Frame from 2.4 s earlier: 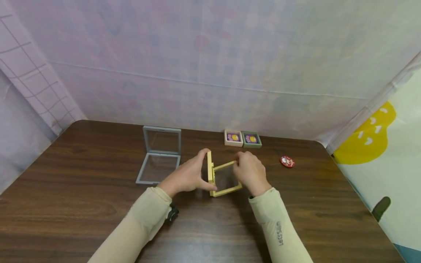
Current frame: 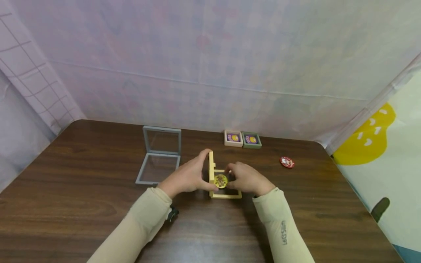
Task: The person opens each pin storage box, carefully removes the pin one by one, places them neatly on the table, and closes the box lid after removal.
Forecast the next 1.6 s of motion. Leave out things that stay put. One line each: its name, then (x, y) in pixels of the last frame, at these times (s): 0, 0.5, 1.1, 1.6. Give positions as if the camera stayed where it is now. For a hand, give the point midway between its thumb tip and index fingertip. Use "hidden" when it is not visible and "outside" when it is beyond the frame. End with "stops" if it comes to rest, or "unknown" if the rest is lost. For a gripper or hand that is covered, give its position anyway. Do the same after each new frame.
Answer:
right hand: (224, 179) (216, 182) (216, 182) unknown

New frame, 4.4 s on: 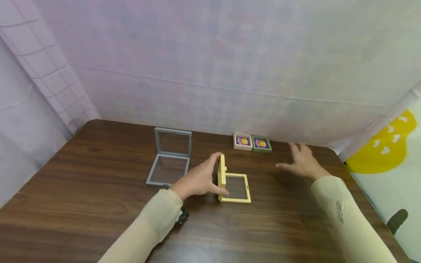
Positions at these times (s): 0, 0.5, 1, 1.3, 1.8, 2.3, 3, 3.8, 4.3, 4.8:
yellow pin display box: (232, 183) (230, 184) (229, 184) (229, 183) (224, 179) (223, 176) (219, 168) (203, 162) (198, 159) (194, 158)
large gray pin display box: (171, 156) (171, 156) (171, 156) (171, 156) (171, 156) (171, 156) (171, 156) (171, 156) (165, 156) (161, 155)
left hand: (223, 171) (223, 171) (222, 170) (222, 169) (212, 164) (214, 170) (219, 201) (206, 196) (199, 190) (193, 184)

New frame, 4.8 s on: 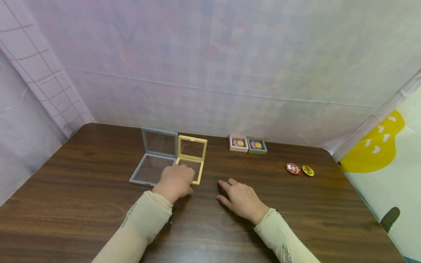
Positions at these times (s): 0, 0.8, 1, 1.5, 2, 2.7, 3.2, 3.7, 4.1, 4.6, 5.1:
left hand: (189, 185) (170, 173) (170, 171) (170, 171) (171, 171) (171, 173) (181, 180) (195, 187) (197, 187) (215, 207) (213, 214)
right hand: (216, 188) (216, 188) (215, 189) (216, 188) (216, 188) (216, 188) (216, 188) (216, 188) (216, 188) (217, 188) (230, 167)

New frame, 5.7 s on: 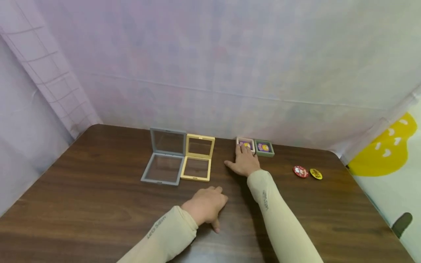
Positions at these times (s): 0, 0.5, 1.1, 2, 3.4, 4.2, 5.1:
pale pink pin display box: (245, 145) (245, 175) (248, 195) (246, 196) (236, 195) (236, 193) (234, 197)
purple and yellow pin: (245, 146) (245, 175) (247, 193) (246, 196) (236, 194) hidden hidden
left hand: (222, 216) (221, 217) (221, 217) (221, 216) (225, 201) (228, 206) (233, 195)
right hand: (230, 152) (235, 188) (248, 206) (244, 193) (238, 192) (236, 182) (236, 177)

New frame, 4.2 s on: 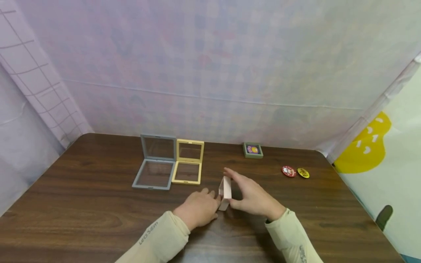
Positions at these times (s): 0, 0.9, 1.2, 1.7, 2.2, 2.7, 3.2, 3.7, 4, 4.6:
left hand: (218, 207) (222, 196) stops
right hand: (225, 183) (225, 178) (224, 181) (221, 188) (221, 189) (221, 190) (220, 191) (221, 190) (220, 179) (225, 177)

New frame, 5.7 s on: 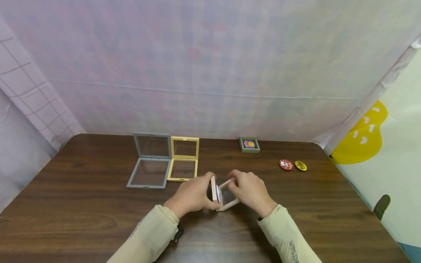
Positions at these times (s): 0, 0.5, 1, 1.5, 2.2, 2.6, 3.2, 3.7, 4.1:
purple and yellow pin: (218, 194) (218, 192) (219, 192) (218, 192) (218, 192) (218, 192) (218, 191) (226, 196) (231, 199)
right hand: (229, 180) (236, 185) (235, 185) (222, 187) (215, 191) (214, 189) (214, 188) (221, 195) (226, 200)

